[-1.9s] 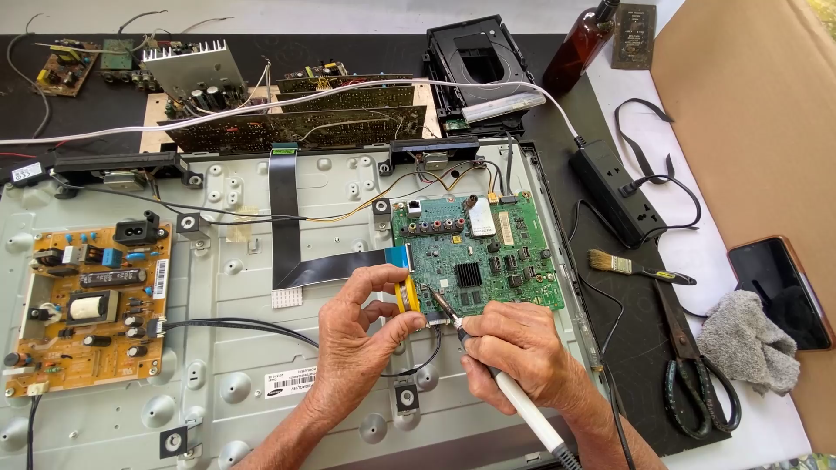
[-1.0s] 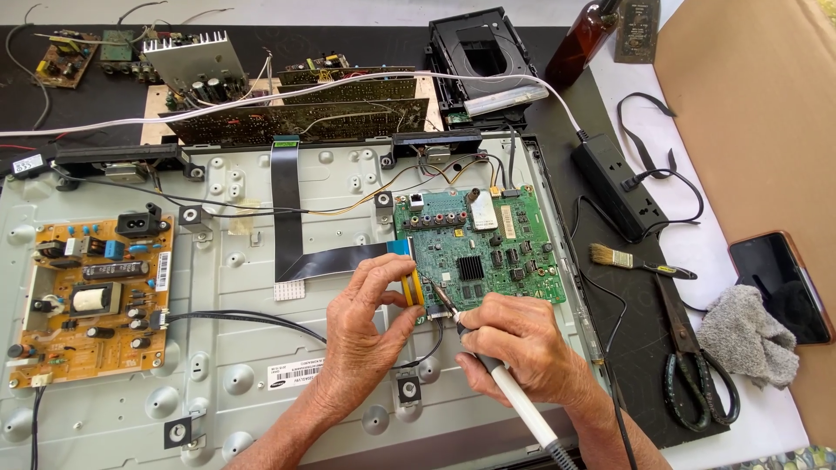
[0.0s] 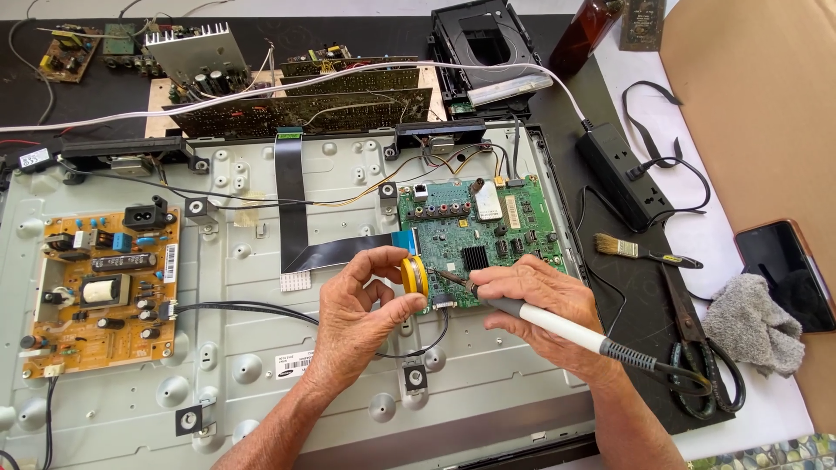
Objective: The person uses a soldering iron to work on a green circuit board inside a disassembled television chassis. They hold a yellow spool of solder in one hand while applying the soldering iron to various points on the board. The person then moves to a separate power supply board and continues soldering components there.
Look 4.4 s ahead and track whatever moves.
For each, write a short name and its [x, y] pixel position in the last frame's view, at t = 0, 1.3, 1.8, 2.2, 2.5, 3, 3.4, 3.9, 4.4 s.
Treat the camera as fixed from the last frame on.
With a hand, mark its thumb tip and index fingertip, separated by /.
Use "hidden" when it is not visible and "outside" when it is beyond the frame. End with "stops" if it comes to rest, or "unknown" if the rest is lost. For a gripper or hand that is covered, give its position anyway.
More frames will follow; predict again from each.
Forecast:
white and grey soldering iron: [542, 319] [545, 327] [545, 328] [543, 326] [543, 326] [540, 329] [536, 334] [519, 370] [501, 383]
right hand: [482, 325]/[482, 294] [482, 329]/[486, 303] [482, 328]/[487, 303] [481, 328]/[486, 303] [482, 329]/[485, 303] [478, 329]/[481, 305] [477, 332]/[478, 308] [470, 343]/[474, 340] [464, 355]/[463, 357]

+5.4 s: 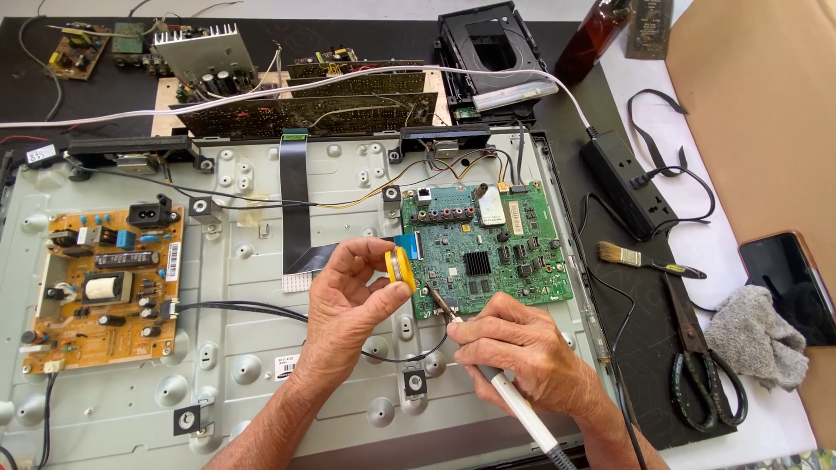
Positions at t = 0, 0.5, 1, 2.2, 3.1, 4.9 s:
yellow solder spool: [400, 269] [402, 271] [407, 273] [413, 277] [439, 272] [512, 263]
white and grey soldering iron: [503, 384] [544, 352] [538, 353] [546, 318] [638, 270] [655, 269]
left hand: [405, 289]/[389, 254] [405, 288]/[395, 254] [410, 292]/[400, 258] [422, 296]/[404, 255] [450, 294]/[435, 241] [521, 281]/[515, 247]
right hand: [460, 356]/[461, 360] [494, 320]/[489, 324] [487, 323]/[484, 327] [495, 306]/[499, 301] [614, 267]/[595, 259] [618, 256]/[609, 268]

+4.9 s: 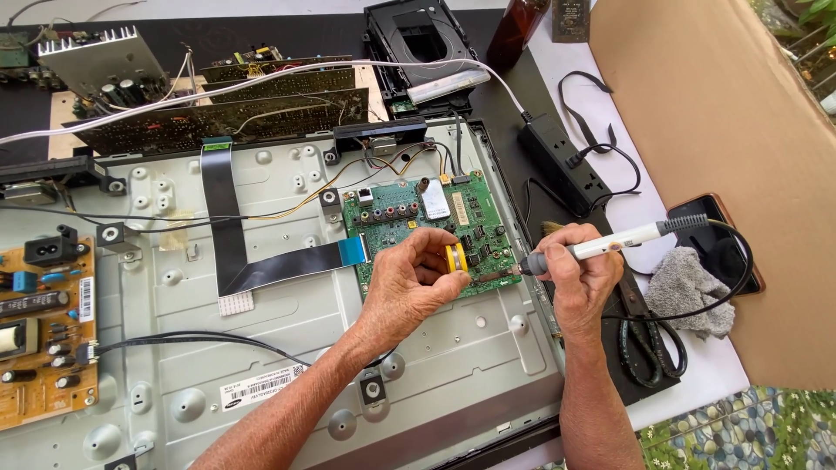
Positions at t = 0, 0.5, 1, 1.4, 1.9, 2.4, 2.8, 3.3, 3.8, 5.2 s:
yellow solder spool: [456, 258] [457, 260] [459, 263] [457, 264] [455, 268] [456, 268] [457, 270] [486, 258] [482, 264] [478, 264]
white and grey soldering iron: [588, 249] [591, 249] [592, 250] [590, 250] [590, 254] [595, 253] [592, 254] [629, 253] [619, 251] [611, 249]
left hand: [465, 276]/[457, 242] [466, 282]/[455, 246] [471, 286]/[460, 250] [469, 288]/[457, 251] [466, 288]/[454, 253] [467, 288]/[455, 252] [468, 288]/[457, 252] [495, 278]/[485, 242] [491, 281]/[482, 245] [490, 283]/[478, 246]
right hand: [553, 241]/[547, 253] [555, 240]/[549, 252] [555, 241]/[550, 252] [555, 243]/[547, 254] [554, 244]/[547, 257] [557, 244]/[550, 255] [556, 244]/[550, 256] [595, 241]/[583, 251] [582, 240]/[573, 251] [573, 238]/[565, 251]

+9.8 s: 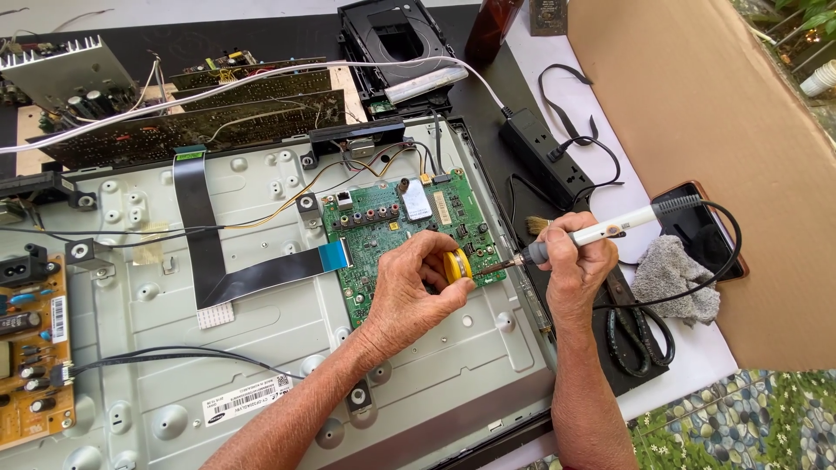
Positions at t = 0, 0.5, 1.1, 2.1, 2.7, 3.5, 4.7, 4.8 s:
yellow solder spool: [457, 266] [458, 266] [457, 266] [437, 228] [445, 211] [416, 209] [406, 232] [406, 232]
white and grey soldering iron: [587, 235] [588, 236] [587, 236] [629, 242] [605, 252] [604, 260] [594, 258] [595, 258]
left hand: [472, 282]/[458, 244] [470, 282]/[458, 245] [470, 284]/[459, 247] [449, 239]/[430, 206] [458, 223]/[440, 192] [433, 221]/[413, 193] [421, 244]/[402, 219] [422, 244]/[403, 218]
right hand: [555, 226]/[549, 242] [556, 228]/[551, 242] [557, 228]/[551, 241] [616, 223]/[599, 225] [569, 230]/[564, 231] [559, 245]/[552, 255] [552, 243]/[547, 257] [552, 243]/[547, 257]

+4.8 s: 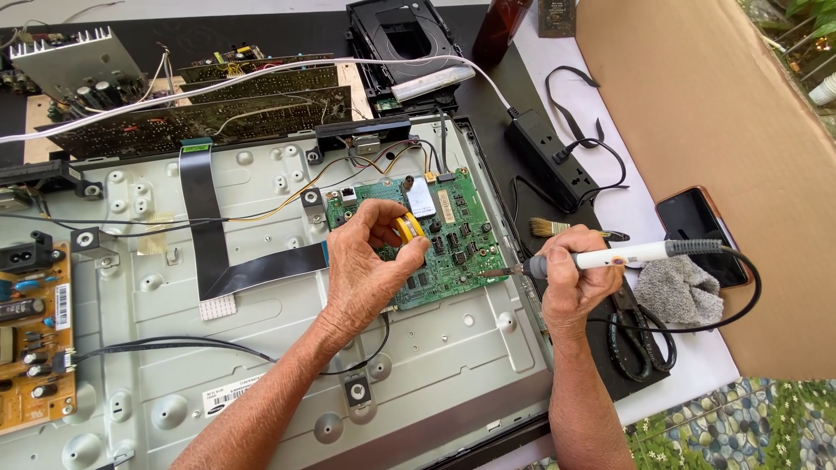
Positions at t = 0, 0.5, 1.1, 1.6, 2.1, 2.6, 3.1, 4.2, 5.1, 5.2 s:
yellow solder spool: [409, 228] [393, 214] [375, 202] [356, 192] [342, 183] [361, 201] [376, 207] [382, 214] stops
white and grey soldering iron: [598, 258] [624, 256] [597, 256] [596, 257] [596, 256] [600, 258] [515, 215] [495, 234] stops
left hand: [425, 241]/[407, 214] [406, 222]/[386, 200] [392, 211]/[367, 186] [374, 200]/[347, 175] [358, 192]/[334, 170] [379, 219]/[359, 191] [391, 225]/[374, 196] [399, 226]/[383, 194] stops
right hand: [555, 242]/[550, 256] [591, 239]/[580, 252] [555, 246]/[550, 260] [557, 246]/[552, 258] [558, 245]/[553, 256] [566, 240]/[553, 246] [459, 205]/[464, 203] [446, 218]/[453, 217] stops

